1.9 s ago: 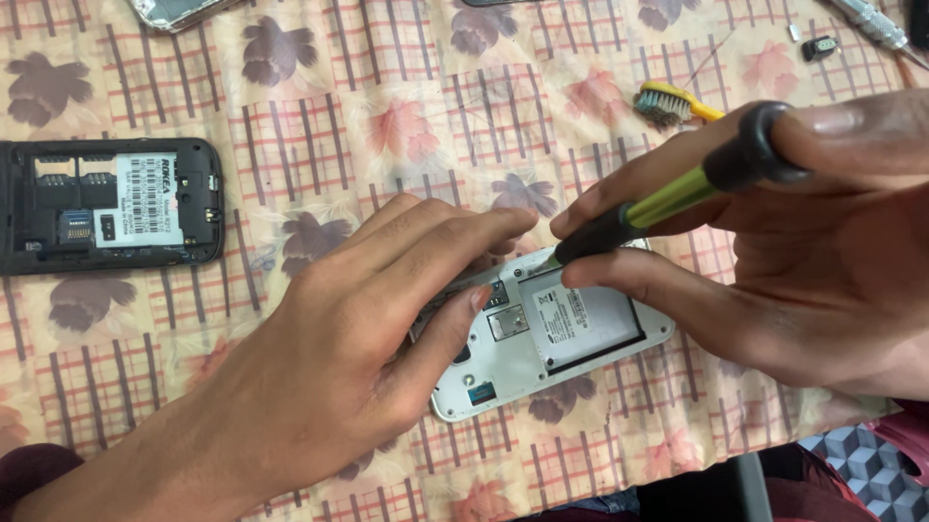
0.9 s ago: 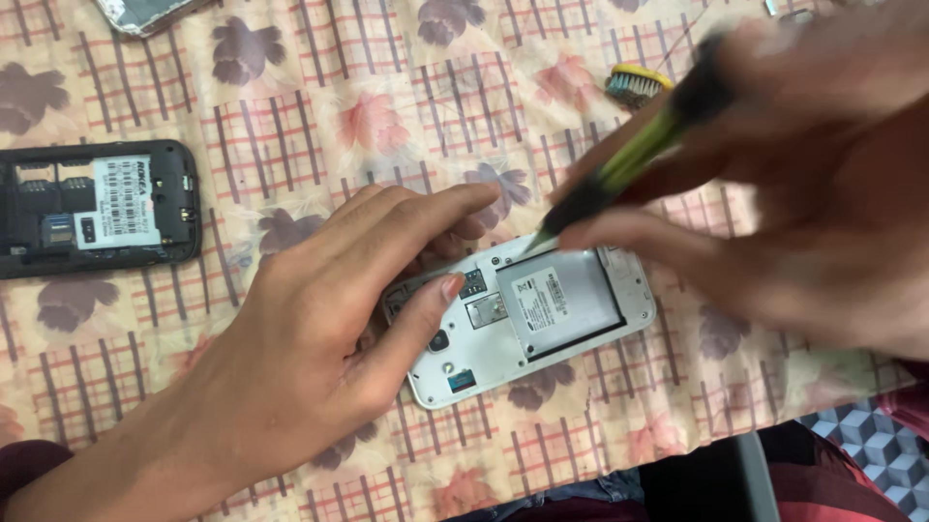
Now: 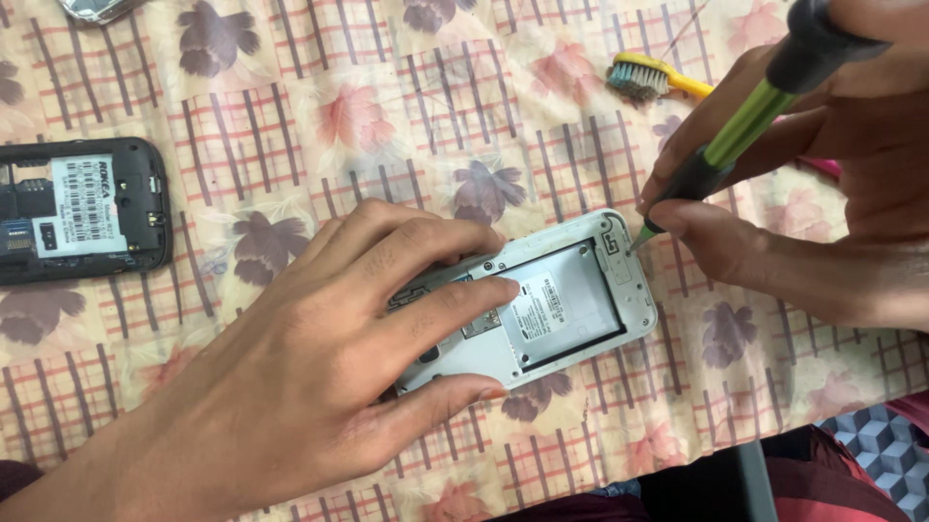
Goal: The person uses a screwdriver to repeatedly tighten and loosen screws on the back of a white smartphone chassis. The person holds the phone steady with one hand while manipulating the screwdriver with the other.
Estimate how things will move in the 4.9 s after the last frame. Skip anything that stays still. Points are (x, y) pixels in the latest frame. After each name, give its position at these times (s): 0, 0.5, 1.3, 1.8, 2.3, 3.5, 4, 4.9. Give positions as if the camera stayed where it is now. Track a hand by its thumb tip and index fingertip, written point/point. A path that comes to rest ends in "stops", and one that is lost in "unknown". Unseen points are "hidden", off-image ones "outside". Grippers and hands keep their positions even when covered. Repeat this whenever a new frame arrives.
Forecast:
green and black screwdriver: (743, 128) (781, 229) (779, 200) (780, 155) (777, 154) (770, 182) (754, 195) (742, 228)
left hand: (484, 409)/(503, 297) (483, 392)/(498, 301) (488, 388)/(504, 305) (493, 381)/(507, 301) (491, 385)/(504, 305) (474, 382)/(496, 307) stops
right hand: (671, 229)/(666, 177) (696, 304)/(711, 219) (701, 263)/(836, 132) (686, 223)/(691, 160) (706, 207)/(719, 132) (755, 253)/(831, 124) (728, 258)/(807, 109) (721, 292)/(788, 183)

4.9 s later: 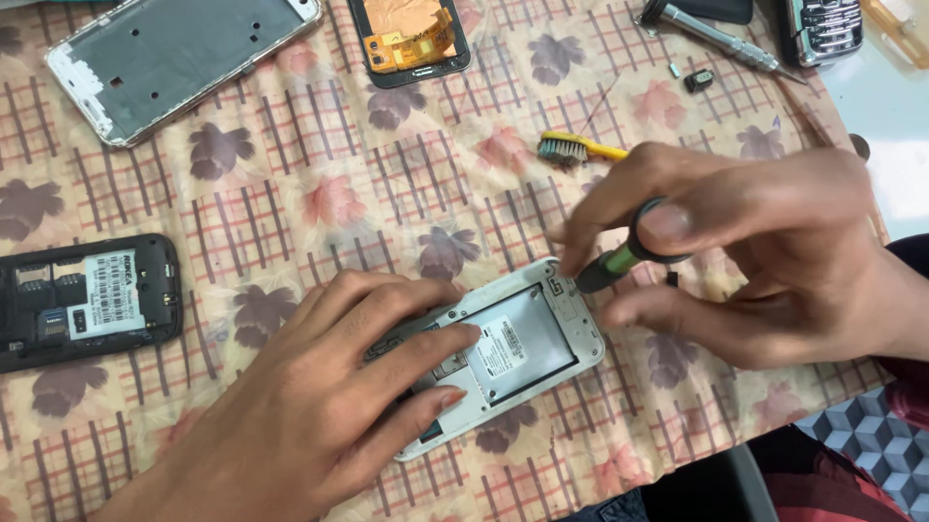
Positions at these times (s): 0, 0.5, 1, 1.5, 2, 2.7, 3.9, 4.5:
green and black screwdriver: (621, 260) (643, 233) (651, 241) (658, 224) (655, 218) (657, 194) (650, 206) (643, 199)
right hand: (631, 313)/(621, 226) (634, 303)/(640, 185) (650, 298)/(649, 192) (657, 265)/(653, 172) (654, 265)/(646, 168) (664, 257)/(684, 129) (648, 263)/(649, 136) (637, 257)/(644, 127)

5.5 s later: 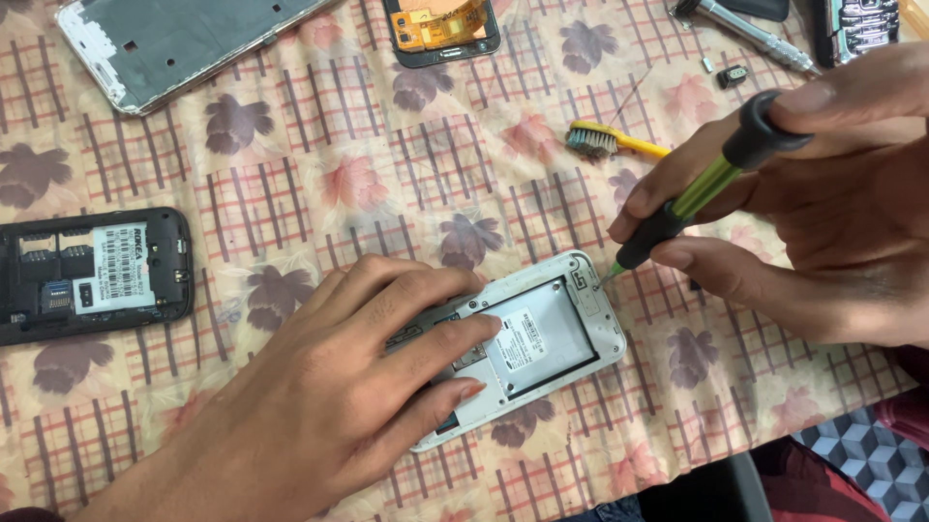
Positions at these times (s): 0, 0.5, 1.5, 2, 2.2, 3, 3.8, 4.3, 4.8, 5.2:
green and black screwdriver: (701, 188) (711, 145) (700, 127) (669, 187) (643, 216) (643, 289) (679, 267) (650, 221) (664, 249) (662, 245)
right hand: (675, 256)/(703, 115) (665, 199)/(648, 170) (664, 192)/(643, 137) (642, 255)/(612, 151) (629, 290)/(623, 167) (683, 322)/(669, 311) (693, 299)/(700, 270) (666, 281)/(690, 172) (640, 288)/(668, 220) (656, 268)/(656, 280)

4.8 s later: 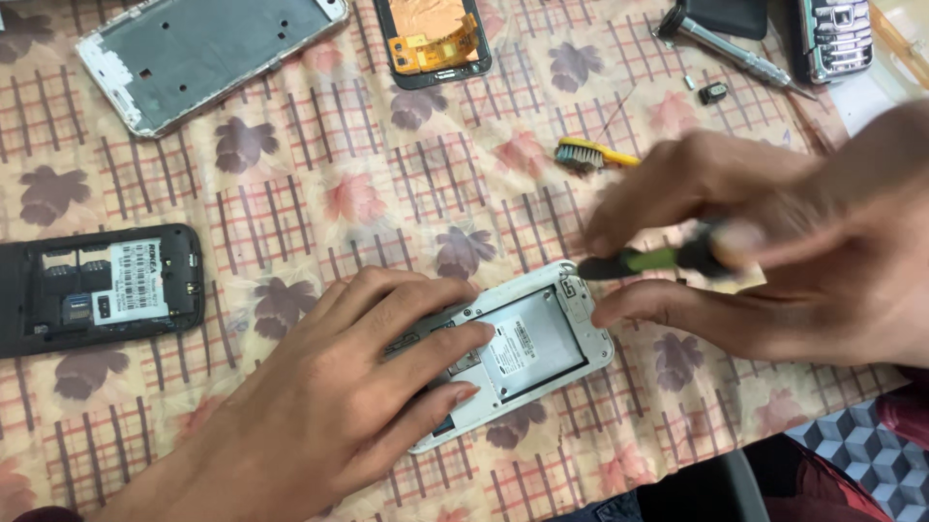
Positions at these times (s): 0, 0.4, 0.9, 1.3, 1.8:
green and black screwdriver: (650, 260) (649, 255) (648, 240) (642, 257) (711, 238)
white smartphone chassis: (498, 355) (497, 354) (493, 352) (492, 356) (454, 309)
left hand: (463, 401)/(476, 336) (457, 407)/(468, 338) (469, 467)/(470, 325) (476, 457)/(464, 294) (458, 405)/(432, 263)
right hand: (630, 296)/(652, 233) (646, 276)/(642, 289) (637, 292)/(641, 246) (651, 298)/(597, 272) (630, 300)/(630, 233)

